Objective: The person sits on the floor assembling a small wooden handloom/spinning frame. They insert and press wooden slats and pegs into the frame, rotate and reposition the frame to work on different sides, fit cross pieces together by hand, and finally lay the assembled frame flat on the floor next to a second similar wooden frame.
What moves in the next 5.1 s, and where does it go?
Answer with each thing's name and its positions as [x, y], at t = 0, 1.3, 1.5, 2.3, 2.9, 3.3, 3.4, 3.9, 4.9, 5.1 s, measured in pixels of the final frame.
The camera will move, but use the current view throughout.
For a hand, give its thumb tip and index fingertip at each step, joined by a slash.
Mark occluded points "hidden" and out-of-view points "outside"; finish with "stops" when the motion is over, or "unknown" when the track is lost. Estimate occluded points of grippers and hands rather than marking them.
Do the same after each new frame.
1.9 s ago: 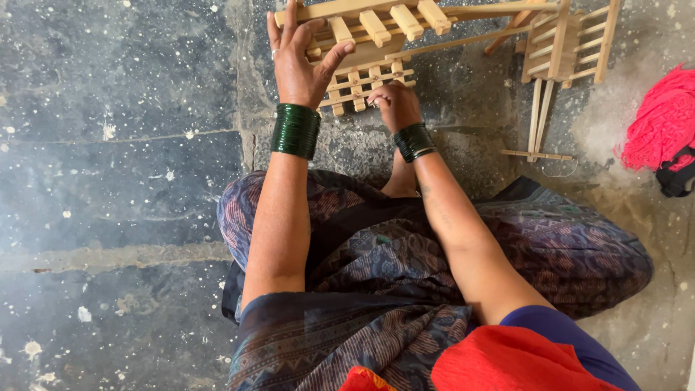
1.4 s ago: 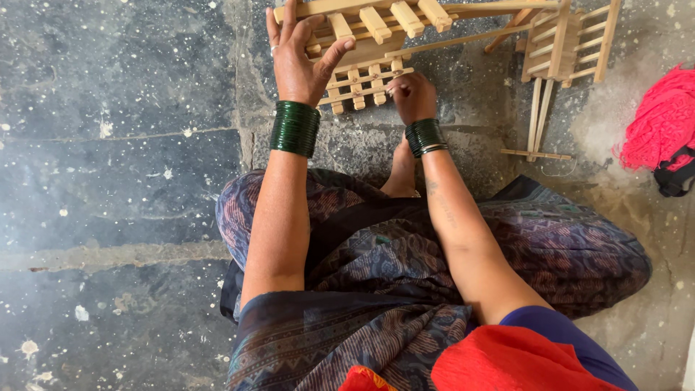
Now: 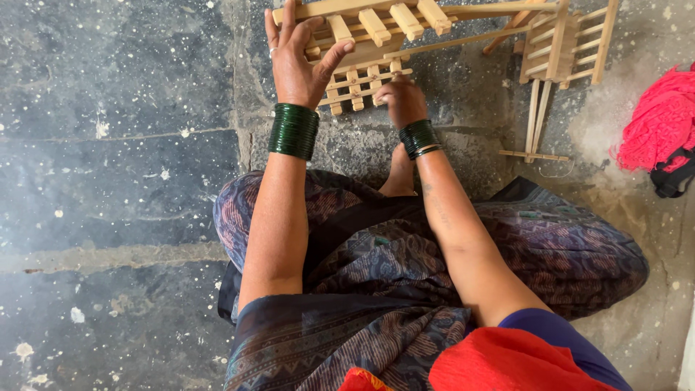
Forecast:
large wooden toy cart frame with slatted bed: [368, 50] [366, 48] [367, 48] [367, 47] [368, 48] [368, 47] [367, 47] [368, 47] [348, 68] [348, 72]
left hand: [356, 46]/[319, 20] [353, 45]/[320, 23] [353, 47]/[320, 25] [355, 43]/[321, 21] [356, 45]/[322, 23] [356, 45]/[322, 22] [356, 44]/[322, 22] [356, 42]/[316, 14] [298, 38]/[269, 8] [301, 43]/[259, 8]
right hand: [379, 83]/[378, 93] [401, 87]/[410, 89] [409, 86]/[413, 86] [404, 82]/[404, 80] [407, 84]/[411, 84] [397, 86]/[402, 89] [407, 81]/[410, 87] [375, 77]/[375, 77] [411, 81]/[409, 76] [409, 84]/[407, 80]

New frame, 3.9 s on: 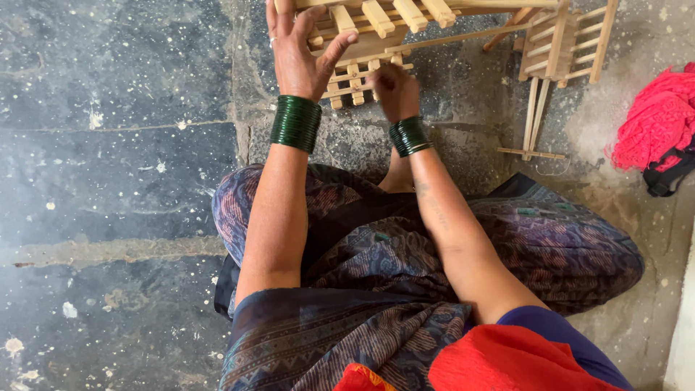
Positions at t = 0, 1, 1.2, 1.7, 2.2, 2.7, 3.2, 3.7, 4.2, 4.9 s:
large wooden toy cart frame with slatted bed: [368, 41] [347, 62] [348, 66] [343, 62] [338, 60] stops
left hand: [357, 36]/[316, 6] [297, 31]/outside [300, 36]/outside [384, 121]/[379, 65] [355, 109]/[367, 91] [365, 106]/[366, 94] [364, 108]/[361, 96] [364, 108]/[358, 97] [363, 111]/[356, 99] [335, 105]/[331, 102]
right hand: [374, 72]/[374, 72] [410, 77]/[408, 72] [408, 80]/[406, 76] [409, 70]/[406, 65] [411, 72]/[408, 66] [400, 77]/[397, 75] [402, 83]/[399, 77] [409, 82]/[406, 77] [401, 83]/[398, 80] [378, 84]/[376, 82]

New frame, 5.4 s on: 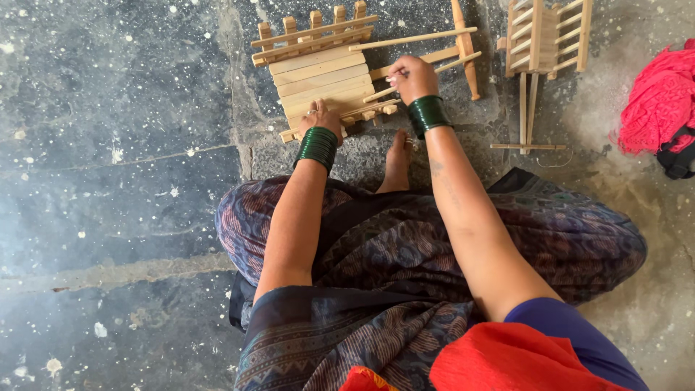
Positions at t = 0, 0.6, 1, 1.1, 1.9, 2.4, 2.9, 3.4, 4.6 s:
left hand: [335, 138]/[334, 117] [333, 135]/[330, 120] [332, 135]/[327, 122] [332, 134]/[327, 122] [339, 132]/[331, 117] [354, 136]/[337, 109] [355, 127]/[336, 110] [356, 128]/[338, 112] [319, 122]/[320, 118]
right hand: [388, 69]/[385, 68] [412, 68]/[407, 73] [377, 89]/[372, 89] [379, 87]/[376, 89] [342, 81]/[340, 82] [317, 73]/[313, 80] [320, 66]/[317, 73] [350, 95]/[347, 98] [483, 90]/[480, 79]

